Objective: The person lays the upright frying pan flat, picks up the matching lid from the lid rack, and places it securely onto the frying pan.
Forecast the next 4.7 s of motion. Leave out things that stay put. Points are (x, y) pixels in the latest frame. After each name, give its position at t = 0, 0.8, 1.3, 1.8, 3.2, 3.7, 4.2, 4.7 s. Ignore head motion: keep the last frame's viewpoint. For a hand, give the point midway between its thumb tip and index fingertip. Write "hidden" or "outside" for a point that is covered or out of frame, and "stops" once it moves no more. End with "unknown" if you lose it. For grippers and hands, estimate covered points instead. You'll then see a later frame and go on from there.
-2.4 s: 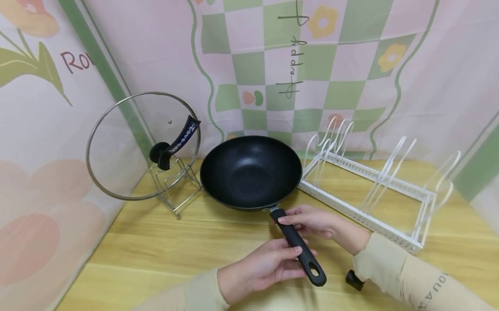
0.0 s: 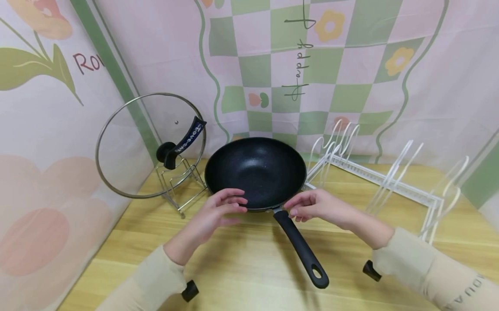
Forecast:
left hand: (252, 199) (227, 187) (213, 181) (206, 170) (201, 167) stops
right hand: (300, 211) (279, 206) (261, 204) (246, 211) (216, 164) (214, 124) (210, 121) (209, 122)

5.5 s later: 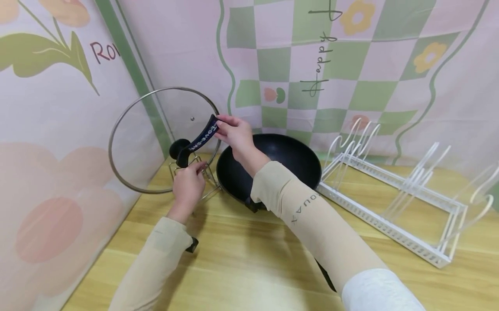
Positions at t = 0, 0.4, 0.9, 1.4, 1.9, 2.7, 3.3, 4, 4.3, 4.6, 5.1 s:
glass pan lid with black handle: (165, 140) (164, 141) (164, 143) (164, 145) (165, 146) (165, 149) (165, 150) (162, 153) (161, 154) (160, 156) (159, 159)
metal wire lid rack: (194, 181) (194, 183) (194, 184) (195, 186) (196, 188) (197, 190) (197, 190) (196, 193) stops
left hand: (213, 166) (214, 167) (216, 168) (216, 170) (217, 172) (217, 177) (217, 181) (214, 184) stops
right hand: (227, 119) (228, 120) (229, 121) (230, 123) (232, 126) (234, 127) (234, 129) stops

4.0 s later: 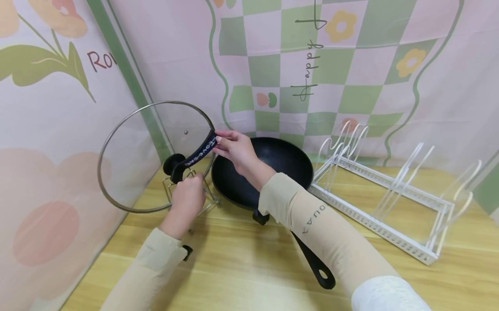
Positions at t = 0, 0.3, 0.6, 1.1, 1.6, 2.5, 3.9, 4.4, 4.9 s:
glass pan lid with black handle: (157, 156) (156, 158) (155, 160) (155, 162) (155, 165) (155, 168) stops
metal wire lid rack: (190, 195) (190, 196) (190, 197) (190, 199) (191, 200) (191, 205) stops
left hand: (208, 186) (208, 187) (208, 187) (209, 188) (211, 190) (212, 195) stops
right hand: (226, 135) (226, 135) (225, 135) (226, 136) (227, 137) (229, 140) (210, 157) (204, 166) (203, 165)

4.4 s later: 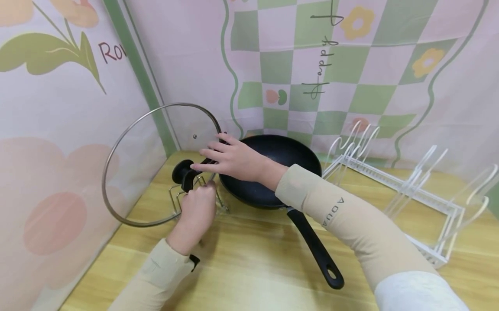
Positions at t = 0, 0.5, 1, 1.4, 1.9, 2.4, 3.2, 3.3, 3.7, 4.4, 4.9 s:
glass pan lid with black handle: (162, 165) (162, 164) (161, 164) (160, 157) (158, 151) (161, 142) (168, 134) (167, 134) (168, 131) (179, 125) (192, 116)
left hand: (221, 191) (221, 190) (220, 191) (221, 190) (223, 191) (220, 192) (219, 191) (219, 191) (223, 186) (218, 174) (213, 169)
right hand: (214, 163) (213, 162) (212, 161) (215, 157) (216, 153) (218, 146) (229, 142) (230, 142) (232, 141) (240, 137) (250, 132)

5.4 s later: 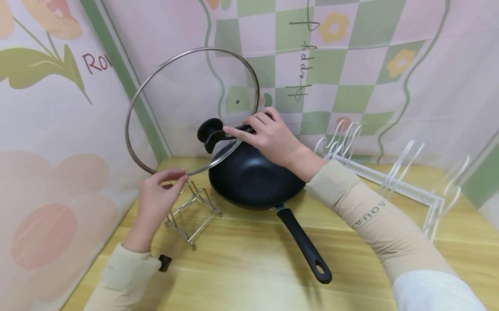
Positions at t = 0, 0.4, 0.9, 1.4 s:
glass pan lid with black handle: (193, 112) (205, 109) (218, 108) (222, 107)
left hand: (196, 176) (170, 164) (166, 134) (175, 115)
right hand: (247, 128) (257, 126) (266, 126) (268, 125)

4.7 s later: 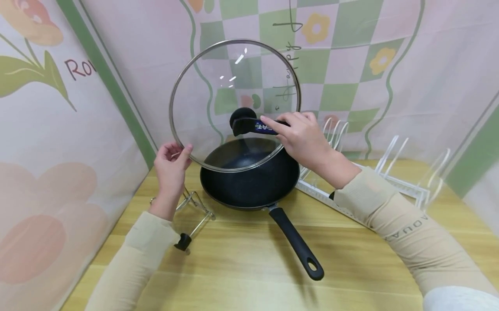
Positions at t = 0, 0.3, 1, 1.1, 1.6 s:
glass pan lid with black handle: (235, 105) (235, 107) (234, 112) (234, 114) (236, 119)
left hand: (197, 145) (201, 151) stops

